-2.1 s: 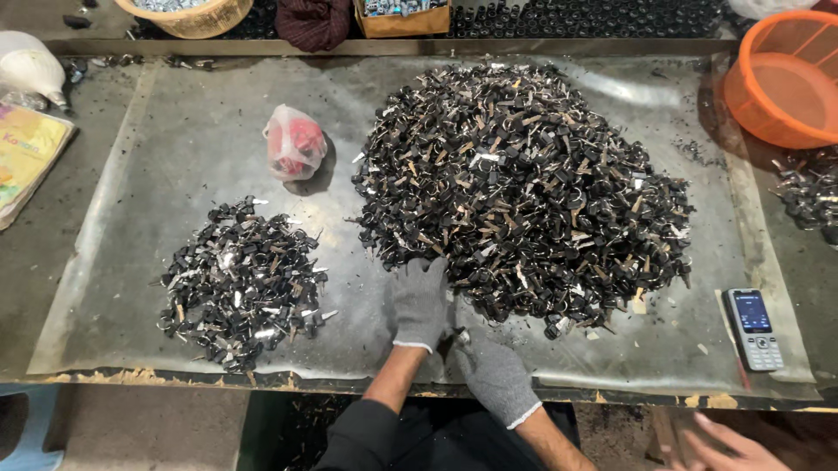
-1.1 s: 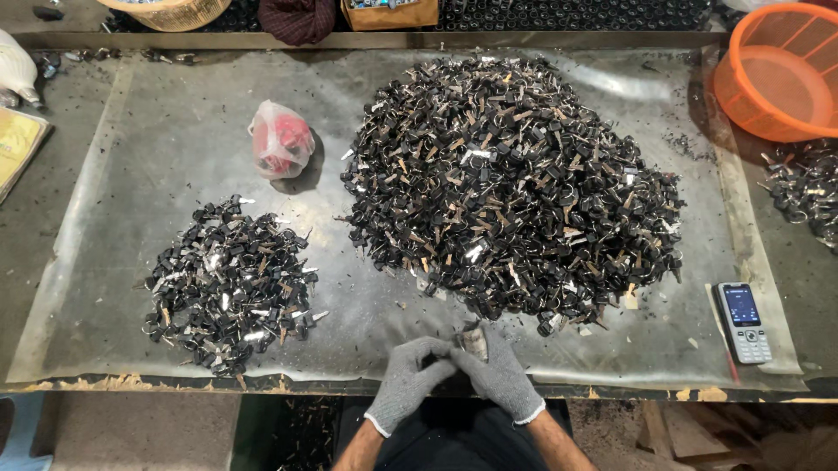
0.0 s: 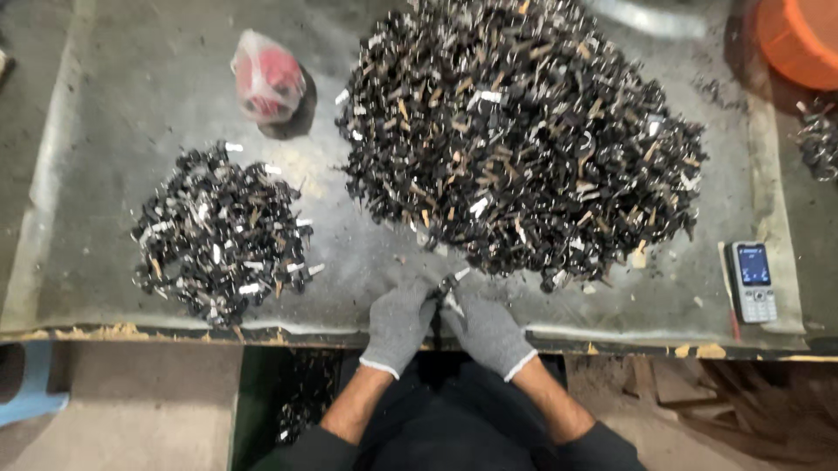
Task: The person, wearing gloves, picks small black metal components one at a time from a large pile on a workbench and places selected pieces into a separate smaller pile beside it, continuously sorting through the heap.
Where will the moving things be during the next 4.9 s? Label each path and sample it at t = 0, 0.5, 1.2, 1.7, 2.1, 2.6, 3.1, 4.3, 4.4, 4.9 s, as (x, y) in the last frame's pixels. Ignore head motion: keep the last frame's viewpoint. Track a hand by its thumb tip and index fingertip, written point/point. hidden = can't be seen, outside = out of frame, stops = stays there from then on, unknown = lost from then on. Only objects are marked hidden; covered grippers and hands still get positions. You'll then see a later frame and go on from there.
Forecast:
small metal tool: (453, 302) (454, 302) (456, 302) (445, 299) (451, 294) (453, 293) (442, 307) (439, 321) (461, 286) (451, 301)
left hand: (434, 304)/(432, 292) (430, 305)/(434, 294) (429, 310)/(433, 297) (428, 306)/(434, 294) (430, 306)/(433, 287) (425, 306)/(428, 288) (430, 315)/(429, 309) (439, 295)/(446, 276) (443, 290)/(446, 270) (430, 295)/(428, 284)
right hand: (448, 316)/(458, 304) (452, 314)/(459, 305) (451, 316)/(462, 303) (455, 309)/(463, 297) (454, 310)/(462, 289) (442, 305)/(445, 293) (449, 320)/(457, 309) (443, 329)/(451, 310) (456, 311)/(464, 296) (449, 314)/(458, 295)

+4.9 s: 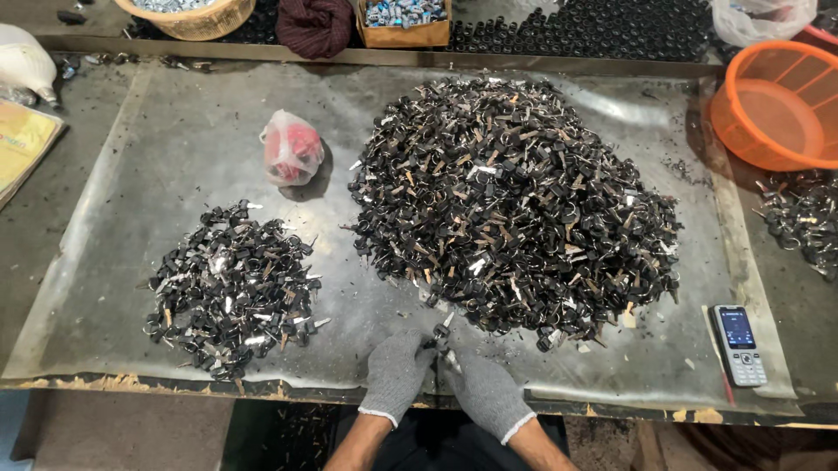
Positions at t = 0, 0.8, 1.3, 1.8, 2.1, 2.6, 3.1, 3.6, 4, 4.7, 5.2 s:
black-headed keys on a ring: (441, 331) (434, 337) (437, 340) (441, 348) (439, 335) (438, 336) (440, 331) (440, 334) (440, 333) (443, 348) (446, 344)
left hand: (430, 352)/(428, 341) (425, 356)/(428, 344) (425, 351)/(429, 345) (432, 354)/(422, 321) (430, 356)/(433, 347) (429, 355)/(430, 339) (428, 353)/(428, 345) (428, 354)/(429, 341) (423, 357)/(432, 338) (432, 363)/(423, 361) (433, 362)/(429, 363)
right hand: (448, 372)/(457, 353) (446, 365)/(452, 358) (458, 355)/(454, 332) (452, 369)/(462, 354) (456, 361)/(461, 335) (454, 356)/(460, 320) (455, 350)/(456, 319) (450, 362)/(458, 335) (451, 365)/(457, 358) (458, 375)/(466, 360) (456, 363)/(467, 351)

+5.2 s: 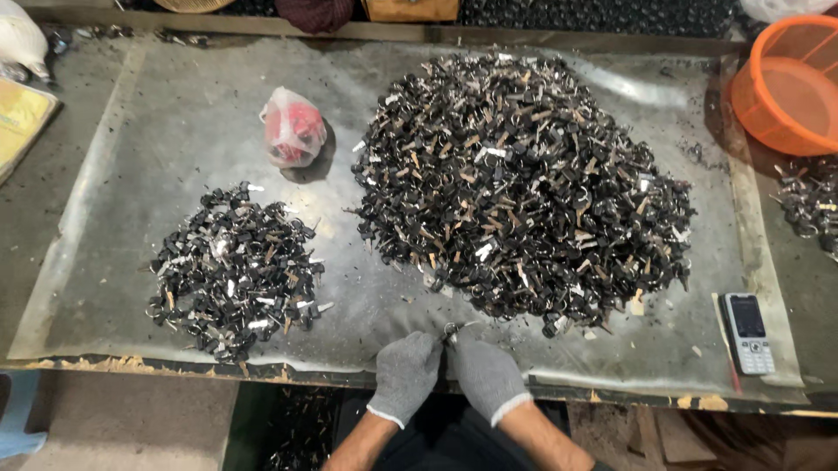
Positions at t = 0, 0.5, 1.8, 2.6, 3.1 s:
small metal tool: (453, 340) (454, 352) (458, 339) (470, 330) (452, 353)
left hand: (437, 347)/(433, 348) (436, 346)/(429, 347) (441, 349)/(438, 344) (430, 340)/(429, 332) (437, 346)/(429, 344)
right hand: (460, 348)/(472, 336) (465, 360)/(473, 356) (457, 351)/(468, 346) (474, 344)/(477, 332) (459, 353)/(470, 347)

